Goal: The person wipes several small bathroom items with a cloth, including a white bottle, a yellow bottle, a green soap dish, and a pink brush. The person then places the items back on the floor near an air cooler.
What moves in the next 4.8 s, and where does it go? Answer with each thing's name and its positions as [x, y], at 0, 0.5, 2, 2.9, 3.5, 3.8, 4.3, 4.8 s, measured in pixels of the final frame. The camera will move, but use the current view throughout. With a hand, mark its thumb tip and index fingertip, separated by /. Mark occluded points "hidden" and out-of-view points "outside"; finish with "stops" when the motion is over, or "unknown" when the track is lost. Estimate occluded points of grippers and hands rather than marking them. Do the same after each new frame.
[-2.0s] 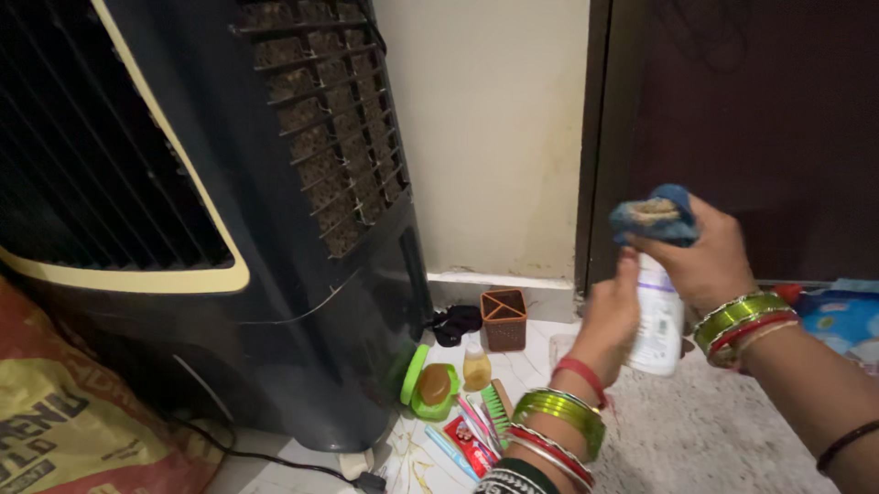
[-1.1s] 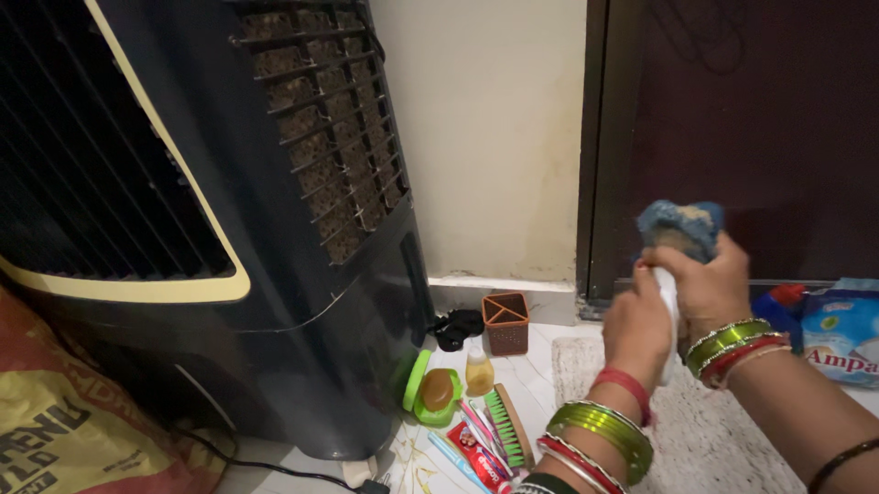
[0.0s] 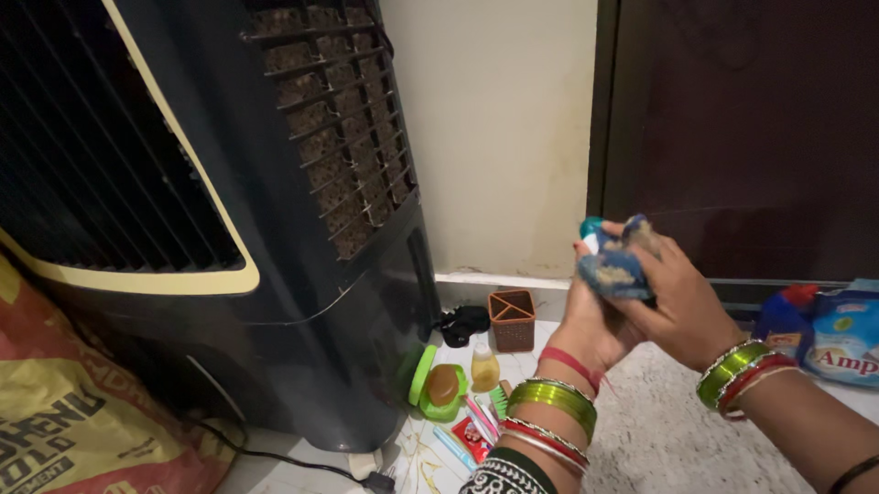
white bottle with green cap: [596, 244] [605, 260] [676, 325] [706, 157] [667, 133] [691, 115] [678, 129] [693, 163]
blue cloth: [618, 266] [658, 278] [656, 240] [746, 82] [712, 175] [724, 181] [723, 161] [737, 108]
left hand: [572, 243]/[645, 248] [567, 226]/[612, 230] [648, 259]/[668, 305] [691, 92]/[701, 132] [660, 116]/[634, 109] [715, 121]/[659, 90] [688, 121]/[651, 107] [676, 95]/[724, 105]
right hand: [610, 296]/[603, 255] [672, 313]/[651, 265] [628, 262]/[648, 253] [711, 96]/[735, 89] [702, 152]/[672, 177] [721, 153]/[697, 181] [706, 149]/[716, 143] [704, 134]/[720, 99]

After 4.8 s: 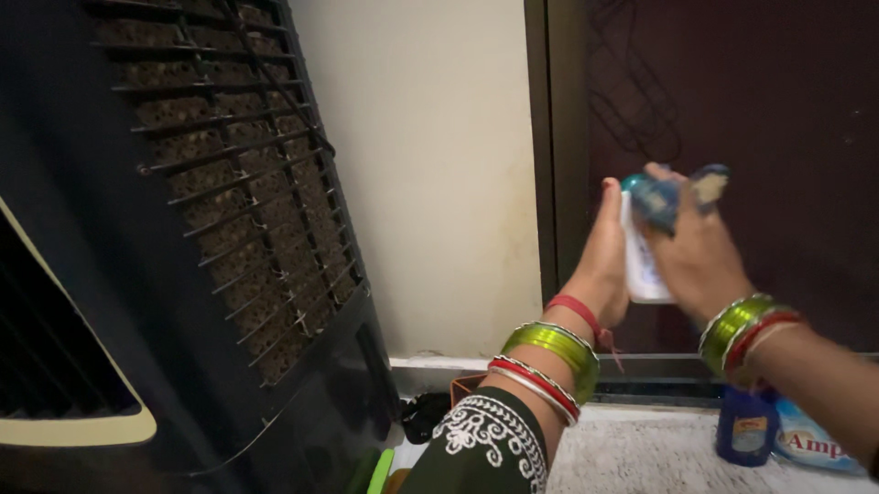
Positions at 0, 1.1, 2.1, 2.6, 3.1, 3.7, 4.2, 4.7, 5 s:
white bottle with green cap: [640, 250] [639, 235] [616, 364] [626, 402] [667, 404] [707, 421] [715, 424] [717, 434] [710, 424]
blue cloth: [672, 200] [685, 295] [665, 432] outside outside stops
left hand: [611, 182]/[663, 190] [642, 222]/[617, 205] [628, 372]/[611, 340] [636, 417]/[625, 385] [680, 421]/[667, 390] [719, 431]/[703, 392] [720, 440]/[713, 408] [719, 435]/[712, 410] [717, 438]/[706, 407]
right hand: [646, 221]/[658, 184] [670, 241]/[646, 259] [641, 411]/[639, 419] outside/[621, 487] [686, 396]/[690, 382] [715, 407]/[701, 387] [726, 421]/[713, 398] [725, 417]/[714, 407] [720, 408]/[710, 397]

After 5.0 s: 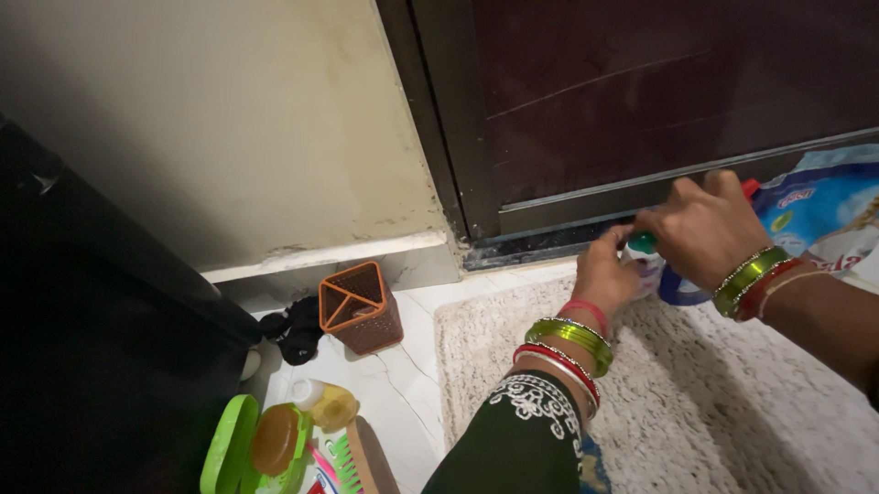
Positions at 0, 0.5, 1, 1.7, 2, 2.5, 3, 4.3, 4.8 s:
blue cloth: [593, 467] [593, 467] [593, 467] [593, 467] [593, 467] [593, 467] [593, 467] [502, 388] [373, 316]
left hand: [648, 269]/[638, 234] [635, 269]/[632, 222] [641, 287]/[629, 235] [625, 281]/[619, 227] [619, 269]/[596, 223] [583, 260]/[562, 218] [527, 287]/[506, 247] [501, 294]/[498, 295] [378, 273]/[387, 269]
right hand: [655, 238]/[644, 226] [664, 243]/[643, 222] [671, 238]/[647, 222] [684, 220]/[660, 194] [645, 231]/[628, 208] [598, 258]/[578, 236] [544, 317]/[516, 284] [486, 336]/[492, 326] [360, 297]/[368, 248]

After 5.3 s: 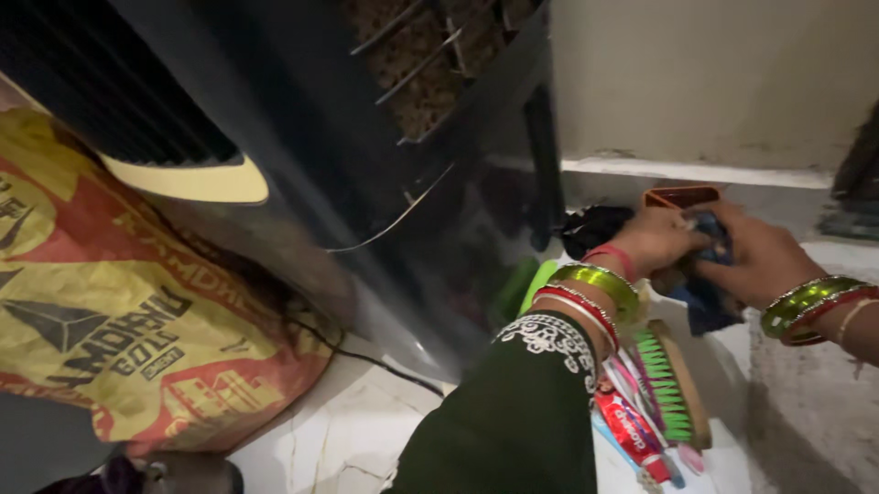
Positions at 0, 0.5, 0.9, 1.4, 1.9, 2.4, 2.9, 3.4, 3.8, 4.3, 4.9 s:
blue cloth: [707, 272] [689, 283] [667, 283] [662, 277] [666, 273] [731, 258] [859, 211] outside outside outside outside
small yellow bottle with white cap: [626, 305] [626, 305] [626, 305] [630, 289] [645, 287] [691, 246] [809, 228] outside outside outside outside
left hand: [715, 239]/[697, 251] [627, 259]/[619, 257] [641, 275]/[626, 244] [645, 301]/[639, 269] [648, 283]/[635, 261] [696, 212]/[680, 218] [790, 148]/[794, 156] [872, 106]/outside outside outside outside
right hand: [692, 267]/[696, 211] [683, 289]/[672, 239] [660, 292]/[662, 254] [653, 282]/[662, 248] [652, 273]/[665, 254] [717, 215]/[747, 212] [876, 130]/outside outside outside outside outside

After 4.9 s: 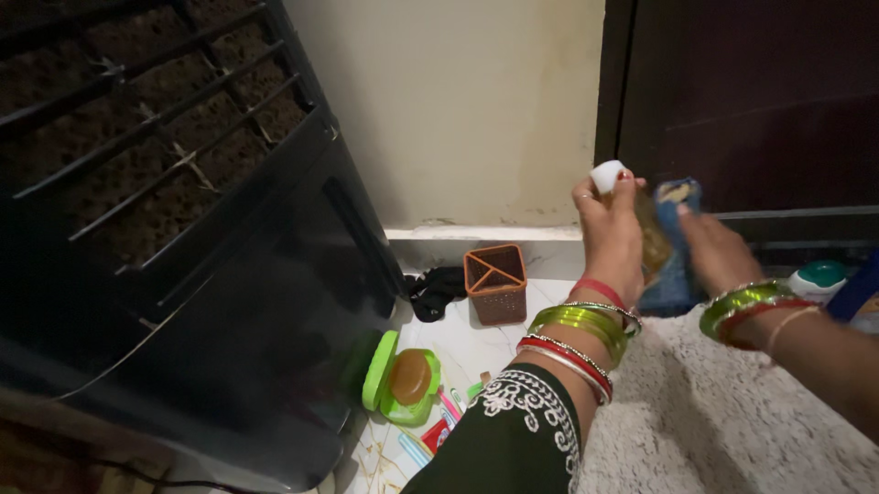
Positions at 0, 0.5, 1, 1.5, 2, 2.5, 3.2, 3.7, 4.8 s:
blue cloth: [674, 247] [657, 221] [675, 237] [677, 224] [665, 229] [667, 232] [739, 181] [669, 219] [637, 249]
small yellow bottle with white cap: [639, 226] [606, 201] [631, 221] [624, 230] [635, 233] [645, 232] [658, 231] [652, 247] [613, 221]
left hand: [624, 173]/[610, 171] [611, 172]/[598, 174] [620, 196]/[617, 204] [611, 183]/[615, 188] [629, 178]/[646, 180] [623, 172]/[650, 175] [674, 203]/[654, 191] [678, 250]/[656, 247] [603, 214]/[603, 211]
right hand: [682, 204]/[666, 230] [660, 214]/[672, 207] [666, 220]/[691, 213] [680, 190]/[673, 190] [665, 196]/[659, 209] [656, 203]/[666, 204] [754, 155]/[734, 174] [667, 198]/[690, 209] [630, 287]/[640, 235]

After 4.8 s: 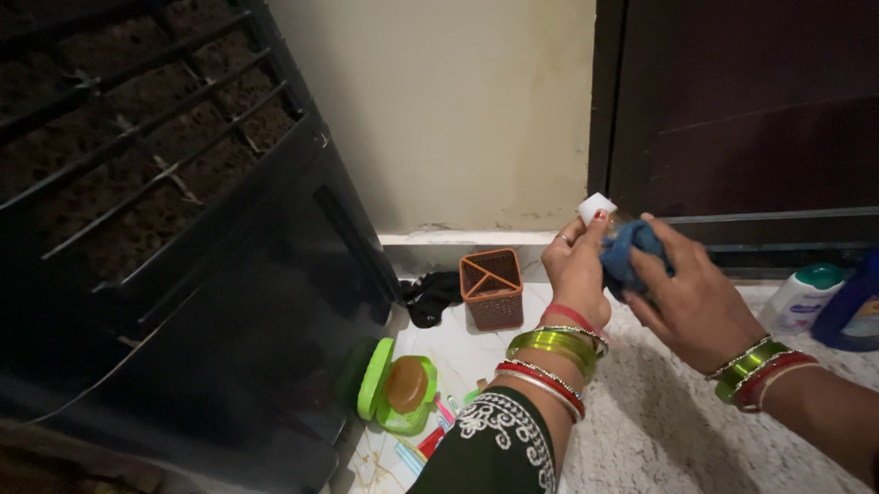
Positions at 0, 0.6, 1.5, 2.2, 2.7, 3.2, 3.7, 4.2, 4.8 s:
blue cloth: [633, 257] [660, 293] [657, 255] [652, 244] [681, 288] [692, 289] [682, 289] [739, 216] [661, 227]
small yellow bottle with white cap: [608, 228] [634, 237] [612, 229] [616, 226] [636, 234] [655, 227] [645, 229] [661, 248] [673, 270]
left hand: [598, 220]/[599, 217] [618, 208]/[621, 201] [618, 204]/[623, 207] [608, 206]/[626, 198] [620, 198]/[599, 211] [689, 209]/[634, 204] [667, 207]/[622, 209] [700, 237]/[641, 226] [694, 279]/[666, 264]
right hand: [627, 295]/[636, 242] [672, 252]/[666, 275] [648, 234]/[653, 252] [635, 236]/[636, 223] [695, 225]/[664, 258] [693, 240]/[702, 282] [683, 222]/[673, 265] [726, 190]/[734, 211] [668, 243]/[694, 236]

